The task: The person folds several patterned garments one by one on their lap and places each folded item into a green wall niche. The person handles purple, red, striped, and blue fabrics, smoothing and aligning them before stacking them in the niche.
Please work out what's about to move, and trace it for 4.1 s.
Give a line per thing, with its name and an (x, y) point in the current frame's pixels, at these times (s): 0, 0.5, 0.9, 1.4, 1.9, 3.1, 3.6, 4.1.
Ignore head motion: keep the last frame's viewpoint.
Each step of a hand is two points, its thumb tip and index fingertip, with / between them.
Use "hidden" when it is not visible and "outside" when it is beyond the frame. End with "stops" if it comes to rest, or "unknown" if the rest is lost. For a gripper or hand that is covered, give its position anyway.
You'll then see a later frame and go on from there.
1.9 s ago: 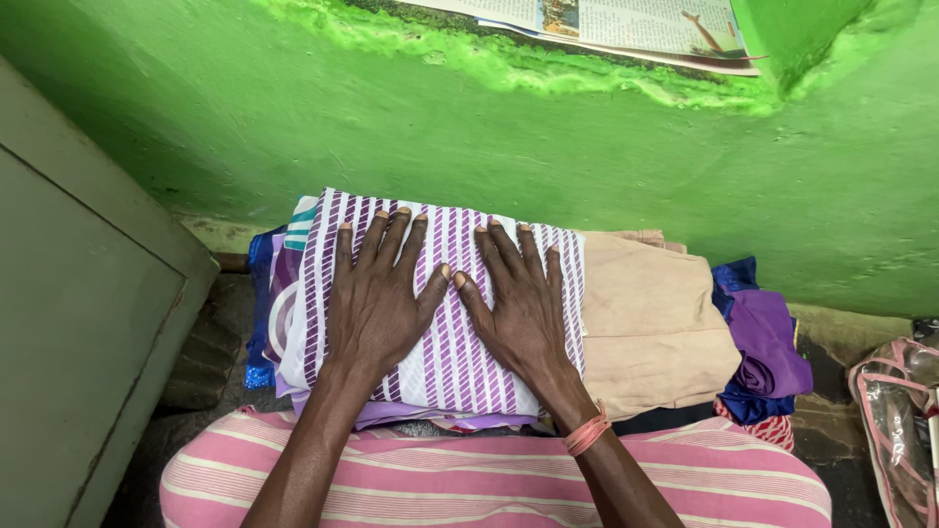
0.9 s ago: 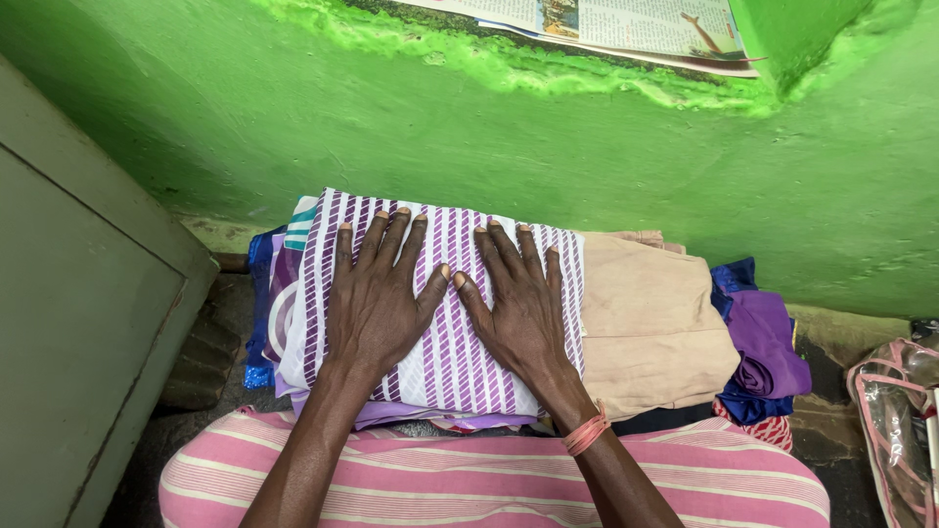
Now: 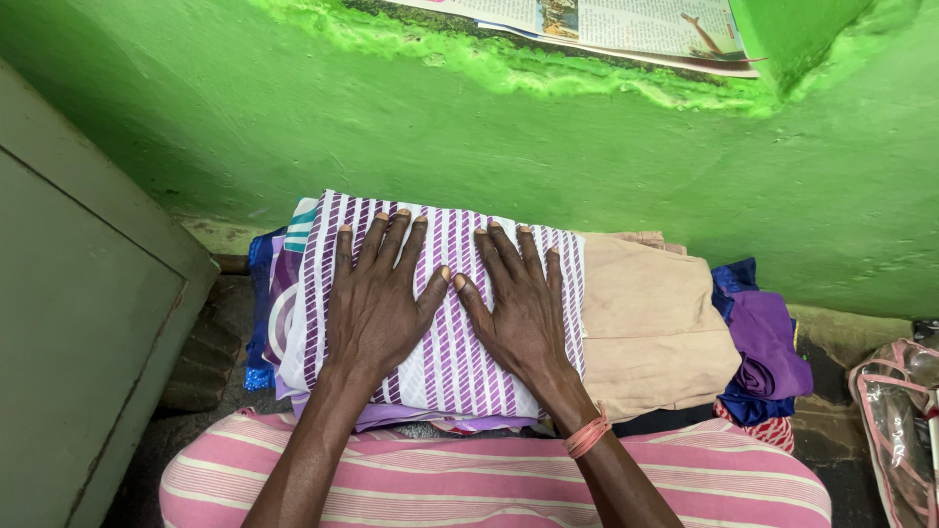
white cloth with purple stripes: (437, 309) (437, 309) (437, 309) (437, 309) (437, 309) (440, 299) (442, 298) (447, 288)
left hand: (447, 271)/(416, 221) (447, 271)/(415, 221) (447, 272)/(413, 219) (449, 310)/(406, 251) (419, 367)/(372, 329) (414, 333)/(408, 325) (382, 301)/(388, 288) (414, 264)/(409, 234)
right hand: (457, 282)/(484, 233) (457, 283)/(484, 234) (456, 285)/(483, 235) (464, 281)/(495, 230) (464, 253)/(486, 205) (470, 239)/(495, 202) (474, 251)/(501, 211) (488, 254)/(510, 214)

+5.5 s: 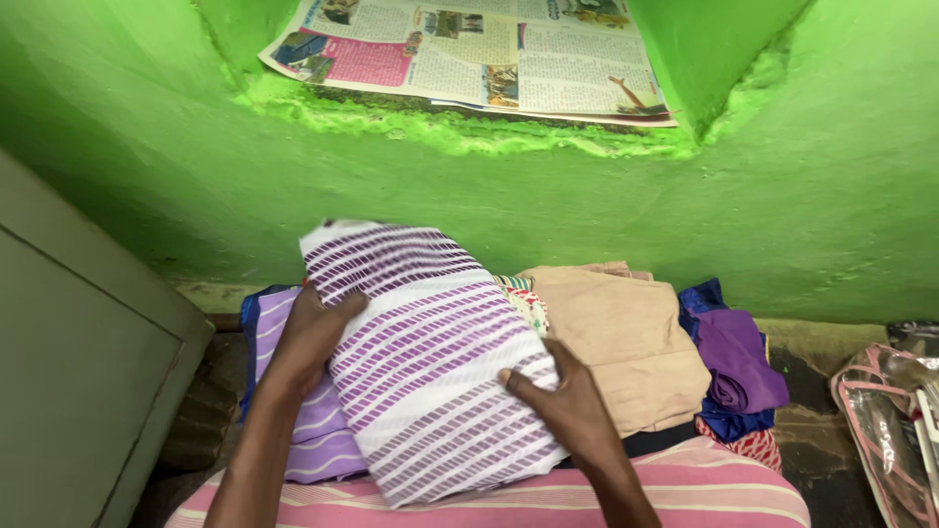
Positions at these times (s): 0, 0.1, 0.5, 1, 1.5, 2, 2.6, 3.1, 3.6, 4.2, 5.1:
white cloth with purple stripes: (433, 359) (433, 370) (411, 370) (420, 375) (404, 378) (387, 355) (445, 376) (455, 378) (372, 378) (368, 370) (371, 390)
left hand: (363, 297)/(364, 274) (365, 303)/(334, 270) (474, 329)/(438, 324) (412, 326)/(416, 323) (311, 307)/(343, 307) (235, 264)/(261, 258) (328, 324)/(306, 319) (336, 384)/(318, 344) (338, 387)/(313, 345) (321, 390)/(308, 340) (299, 378)/(304, 372)
right hand: (501, 375)/(521, 342) (502, 387)/(510, 362) (472, 410)/(487, 340) (478, 363)/(499, 332) (452, 325)/(468, 325) (518, 282)/(529, 259) (587, 329)/(570, 329) (564, 315)/(559, 274) (354, 343)/(370, 253) (251, 410)/(274, 309) (318, 275)/(316, 236)

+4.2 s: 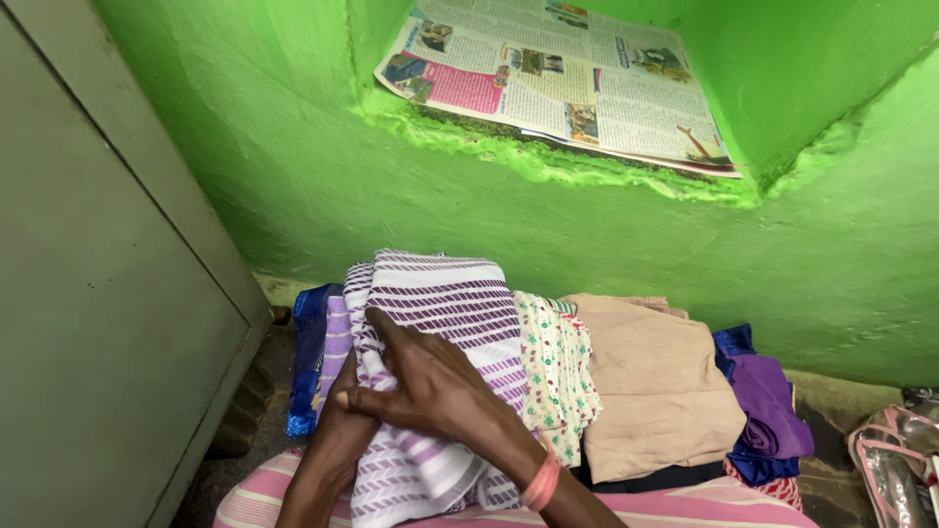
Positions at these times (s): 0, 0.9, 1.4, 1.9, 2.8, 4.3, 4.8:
white cloth with purple stripes: (440, 374) (437, 394) (435, 381) (429, 392) (452, 388) (573, 344) (668, 274)
left hand: (385, 388)/(373, 339) (378, 373)/(374, 368) (369, 368)/(355, 364) (381, 388)/(342, 385) (423, 385)/(390, 335) (462, 349)/(505, 347) (612, 284)/(603, 235)
right hand: (348, 395)/(371, 304) (395, 278)/(393, 242) (374, 257)/(372, 245) (380, 285)/(324, 271) (429, 316)/(394, 299) (647, 273)/(625, 225) (804, 242)/(762, 183)

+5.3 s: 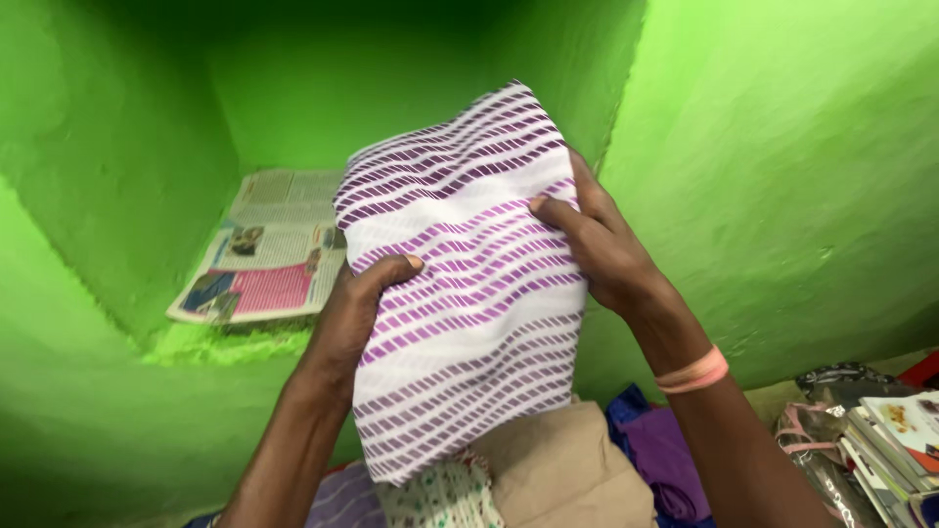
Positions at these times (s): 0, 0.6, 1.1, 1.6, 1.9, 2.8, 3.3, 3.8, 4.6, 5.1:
white cloth with purple stripes: (467, 279) (461, 213) (463, 235) (452, 244) (453, 243) (469, 256) stops
left hand: (414, 262)/(423, 245) (430, 192)/(403, 162) (428, 197)/(421, 172) (422, 213)/(395, 174) (422, 227)/(407, 201) (447, 234)/(421, 211) (445, 232)/(417, 213) (446, 245)/(427, 224) (428, 383)/(416, 337) outside/(378, 489)
right hand: (536, 202)/(533, 145) (497, 148)/(513, 91) (487, 163)/(494, 117) (480, 194)/(476, 154) (480, 197)/(476, 170) (436, 202)/(458, 182) (439, 225)/(456, 203) (463, 253)/(469, 234) (434, 381)/(433, 336) outside/(397, 484)

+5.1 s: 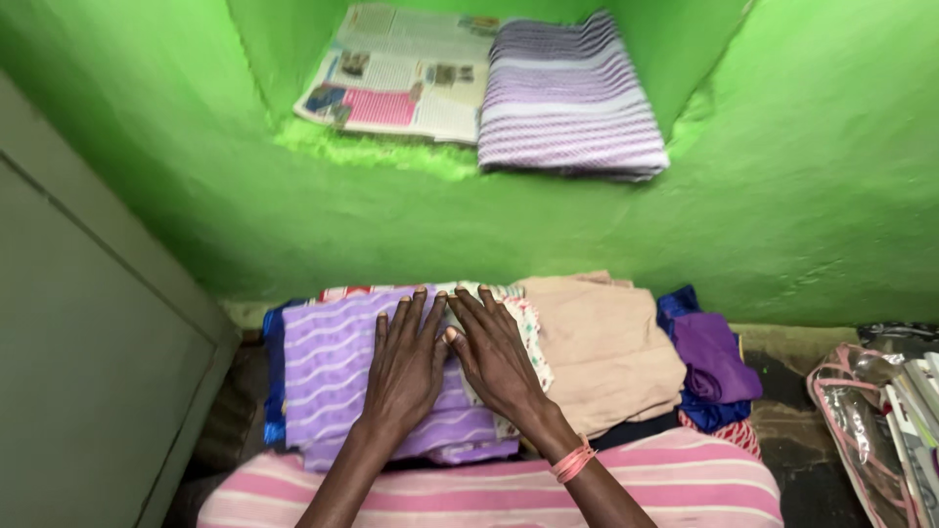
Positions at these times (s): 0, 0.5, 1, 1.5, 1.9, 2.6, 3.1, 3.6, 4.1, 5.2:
lavender wavy-striped garment with floral panel: (411, 375) (411, 375) (411, 375) (405, 389) (407, 380) (414, 364) (467, 362) (497, 378) (457, 370) (447, 347)
left hand: (447, 340)/(437, 298) (401, 374)/(380, 336) (312, 364)/(282, 364) (326, 396)/(303, 387) (316, 370)/(312, 352) (327, 409)/(267, 380) (350, 428)/(336, 385) (277, 414)/(287, 386) (346, 286)/(340, 288) (358, 311)/(355, 306)
right hand: (451, 336)/(454, 297) (435, 384)/(437, 341) (429, 389)/(433, 346) (378, 462)/(384, 373) (417, 422)/(391, 365) (446, 306)/(417, 270) (442, 311)/(437, 265) (595, 320)/(586, 299) (514, 292)/(515, 283) (527, 295)/(533, 285)

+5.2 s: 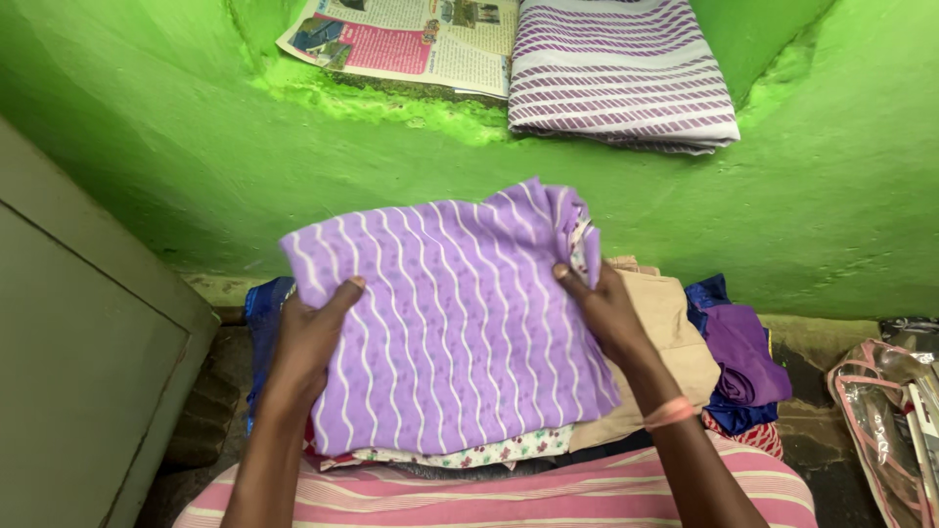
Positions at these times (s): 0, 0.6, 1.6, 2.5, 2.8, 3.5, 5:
lavender wavy-striped garment with floral panel: (455, 326) (453, 359) (387, 358) (376, 366) (372, 370) (385, 367) (415, 371)
left hand: (360, 289)/(356, 282) (368, 355)/(319, 351) (366, 371)/(352, 333) (340, 383)/(340, 359) (287, 359)/(308, 352) (356, 375)/(324, 346) (382, 381)/(323, 343)
right hand: (557, 277)/(560, 263) (549, 298)/(547, 294) (371, 368)/(362, 302) (291, 371)/(306, 279) (377, 346)/(381, 314) (436, 351)/(464, 311) (450, 332)/(471, 285)

